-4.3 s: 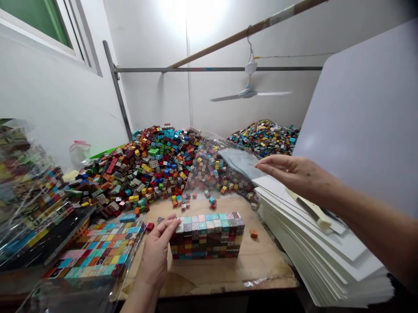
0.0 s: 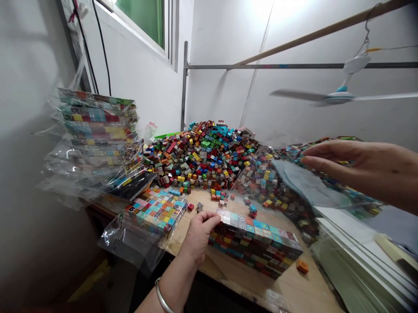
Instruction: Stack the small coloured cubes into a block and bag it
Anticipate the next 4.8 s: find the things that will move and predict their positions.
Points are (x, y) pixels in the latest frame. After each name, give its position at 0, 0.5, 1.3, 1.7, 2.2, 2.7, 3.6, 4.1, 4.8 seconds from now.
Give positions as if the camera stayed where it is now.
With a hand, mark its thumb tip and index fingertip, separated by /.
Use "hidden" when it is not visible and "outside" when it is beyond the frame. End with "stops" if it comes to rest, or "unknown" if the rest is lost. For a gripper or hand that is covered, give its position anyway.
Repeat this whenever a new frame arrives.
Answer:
clear plastic bag: (271, 196) (265, 192) (264, 196) (264, 196) (263, 195) (261, 192) (262, 188) stops
left hand: (222, 216)/(220, 218) (221, 216)/(220, 219) (217, 198)/(214, 213) (218, 206)/(213, 214) (217, 207)/(214, 211) (216, 209)/(214, 211) (214, 211)/(213, 213) stops

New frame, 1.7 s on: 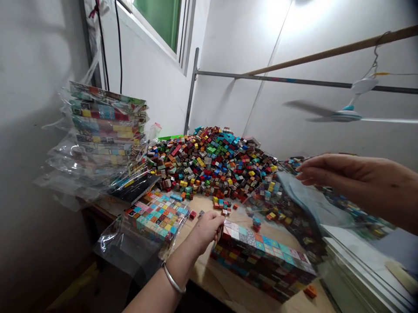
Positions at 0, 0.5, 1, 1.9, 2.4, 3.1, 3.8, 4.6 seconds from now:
clear plastic bag: (282, 214) (281, 213) (278, 209) (277, 205) (277, 205) (277, 203) (274, 204) (272, 205)
right hand: (303, 173)/(300, 176) (298, 169)/(298, 172) (293, 164)/(291, 167) (287, 162)/(283, 168) (283, 164)/(281, 168) (300, 185)/(296, 162) (241, 243)/(236, 235) (242, 241)/(238, 244)

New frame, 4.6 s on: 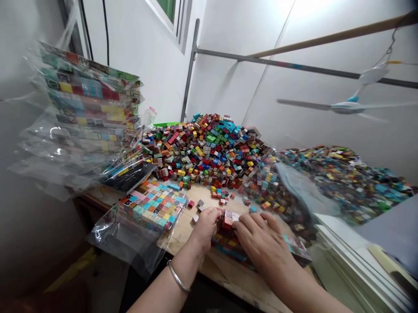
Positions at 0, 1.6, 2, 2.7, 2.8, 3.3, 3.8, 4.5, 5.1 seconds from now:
clear plastic bag: (276, 196) (281, 199) (281, 202) (286, 206) stops
left hand: (224, 212)/(226, 213) (220, 207)/(219, 215) (233, 234)/(237, 243) (250, 242)/(249, 243) (252, 243)/(249, 244) (258, 246)/(252, 242) (256, 247)/(249, 239) (257, 247)/(250, 242) (252, 246)/(248, 240)
right hand: (243, 230)/(240, 233) (294, 172)/(300, 179) unknown

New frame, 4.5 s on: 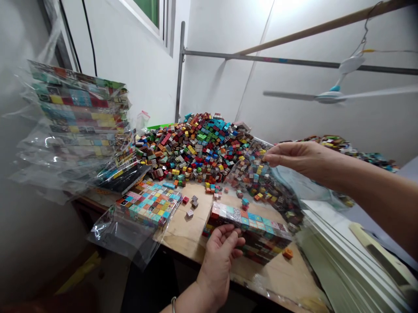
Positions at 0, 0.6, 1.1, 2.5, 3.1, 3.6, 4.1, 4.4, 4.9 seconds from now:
left hand: (238, 231)/(234, 227) (235, 231)/(233, 226) (235, 228)/(232, 225) (237, 224)/(235, 228) (234, 220)/(232, 226) (231, 222)/(231, 227) (232, 222)/(233, 226) (228, 218)/(229, 224) (227, 216)/(228, 223)
right hand: (264, 158)/(267, 163) (262, 154)/(265, 161) (261, 155)/(264, 161) (262, 162)/(266, 169) (269, 167)/(272, 175) (266, 163)/(271, 166) (257, 158)/(262, 162) (258, 158)/(262, 163) (253, 160)/(258, 166)

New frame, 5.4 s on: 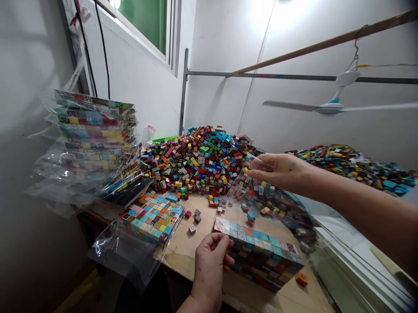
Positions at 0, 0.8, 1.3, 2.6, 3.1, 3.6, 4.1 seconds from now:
clear plastic bag: (268, 210) (266, 210) (267, 210) (272, 204) stops
left hand: (228, 234)/(230, 240) (223, 233)/(225, 240) (222, 233)/(224, 239) (220, 234)/(222, 240) (221, 232)/(222, 238) (220, 230)/(222, 237) (219, 228)/(222, 239)
right hand: (248, 172)/(258, 175) (242, 173)/(248, 174) (241, 174)/(251, 175) (215, 210)/(222, 214) (219, 210)/(221, 215) (219, 212)/(220, 215) (221, 213)/(220, 217)

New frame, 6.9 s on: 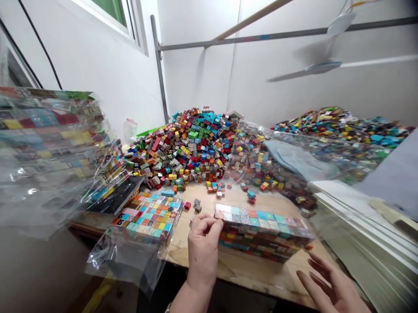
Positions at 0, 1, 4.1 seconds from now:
clear plastic bag: (278, 183) (278, 185) (265, 182)
right hand: (298, 272)/(303, 251) (279, 256)/(280, 234) unknown

